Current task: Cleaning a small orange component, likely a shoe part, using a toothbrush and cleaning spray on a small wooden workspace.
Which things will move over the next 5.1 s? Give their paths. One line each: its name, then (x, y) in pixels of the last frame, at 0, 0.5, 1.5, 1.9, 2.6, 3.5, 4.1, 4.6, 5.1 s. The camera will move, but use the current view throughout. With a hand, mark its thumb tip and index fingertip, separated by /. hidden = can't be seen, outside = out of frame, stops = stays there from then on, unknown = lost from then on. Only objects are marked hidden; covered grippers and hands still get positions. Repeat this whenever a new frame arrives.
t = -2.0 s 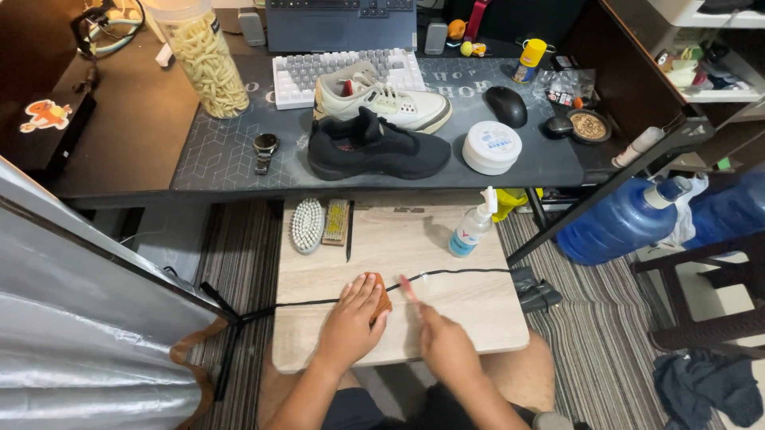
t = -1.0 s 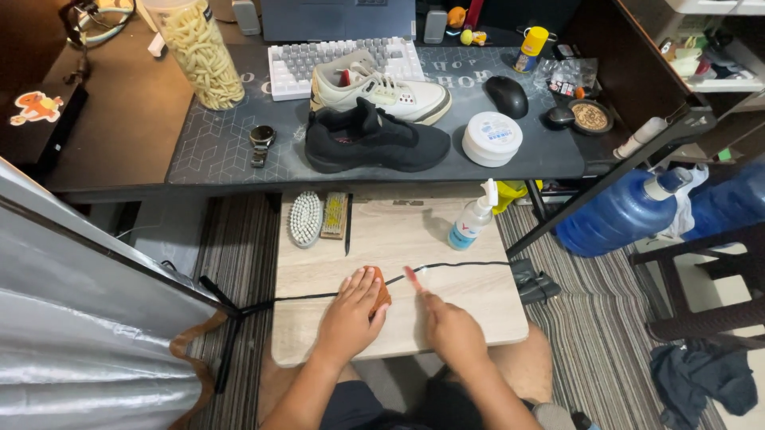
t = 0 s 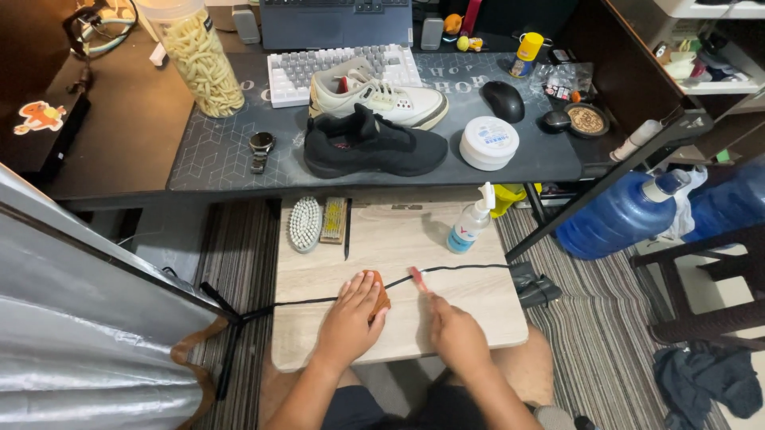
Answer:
pink toothbrush: (421, 284) (423, 284) (411, 296) (398, 299) (396, 298) (419, 292) (399, 297) (414, 286) (425, 287)
right hand: (436, 311)/(434, 303) (439, 310)/(436, 299) (429, 327)/(423, 310) (418, 331)/(409, 313) (412, 327)/(406, 314) (435, 320)/(433, 309) (413, 325)/(410, 313) (425, 318)/(422, 298) (435, 312)/(436, 304)

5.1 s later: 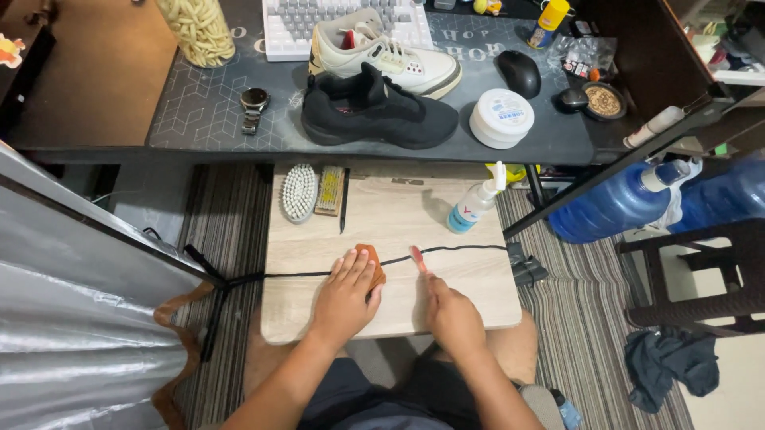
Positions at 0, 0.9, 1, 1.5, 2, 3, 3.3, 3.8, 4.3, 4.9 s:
pink toothbrush: (422, 265) (392, 276) (405, 271) (393, 280) (398, 272) (416, 265) (395, 272) (414, 263) (416, 265) (409, 266)
right hand: (431, 291)/(432, 282) (406, 306)/(404, 290) (418, 302)/(416, 285) (412, 316)/(405, 295) (416, 308)/(411, 289) (427, 293)/(429, 283) (413, 306)/(408, 288) (427, 294)/(427, 281) (429, 292)/(427, 281) (419, 290)/(419, 281)

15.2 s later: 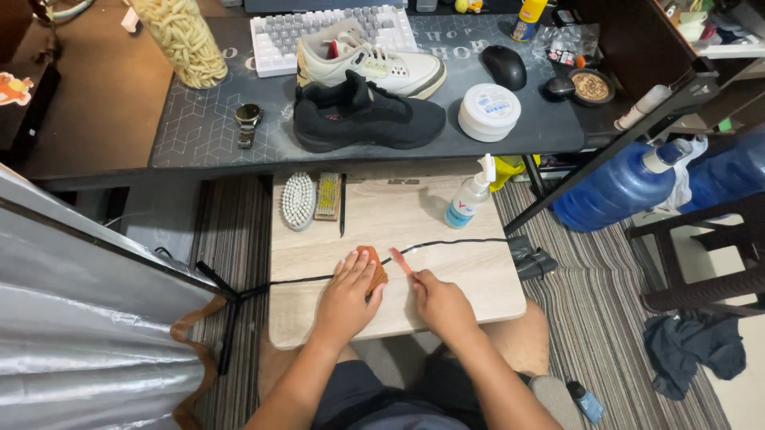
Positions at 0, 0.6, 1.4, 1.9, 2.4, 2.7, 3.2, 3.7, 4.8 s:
pink toothbrush: (404, 265) (395, 270) (398, 269) (420, 259) (410, 264) (405, 265) (422, 258) (417, 260) (400, 269)
right hand: (417, 285)/(417, 280) (408, 289)/(406, 283) (412, 290)/(410, 283) (430, 281)/(431, 274) (419, 285)/(420, 278) (418, 289)/(419, 283) (433, 280)/(434, 274) (429, 284)/(429, 276) (414, 287)/(414, 281)

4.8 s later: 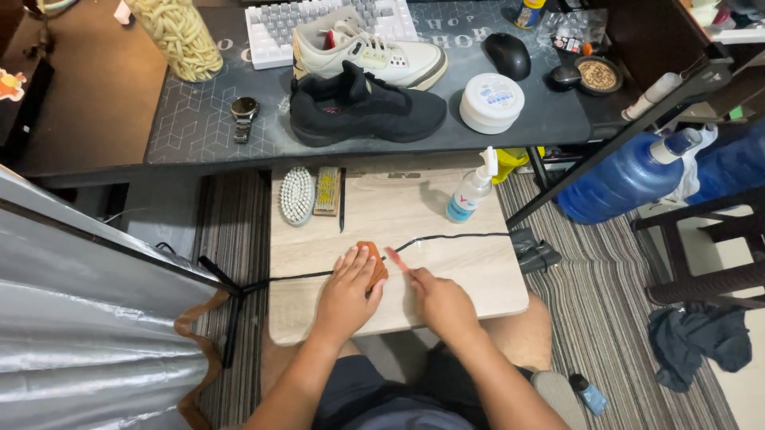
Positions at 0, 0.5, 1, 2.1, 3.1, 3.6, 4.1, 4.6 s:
pink toothbrush: (400, 264) (396, 270) (403, 261) (419, 254) (414, 256) (422, 255) (414, 257) (416, 257)
right hand: (414, 283)/(414, 276) (411, 288)/(409, 282) (415, 283)/(415, 276) (431, 277)/(431, 268) (427, 277)/(427, 269) (434, 274)/(434, 267) (427, 278)/(426, 270) (428, 278)/(429, 271)

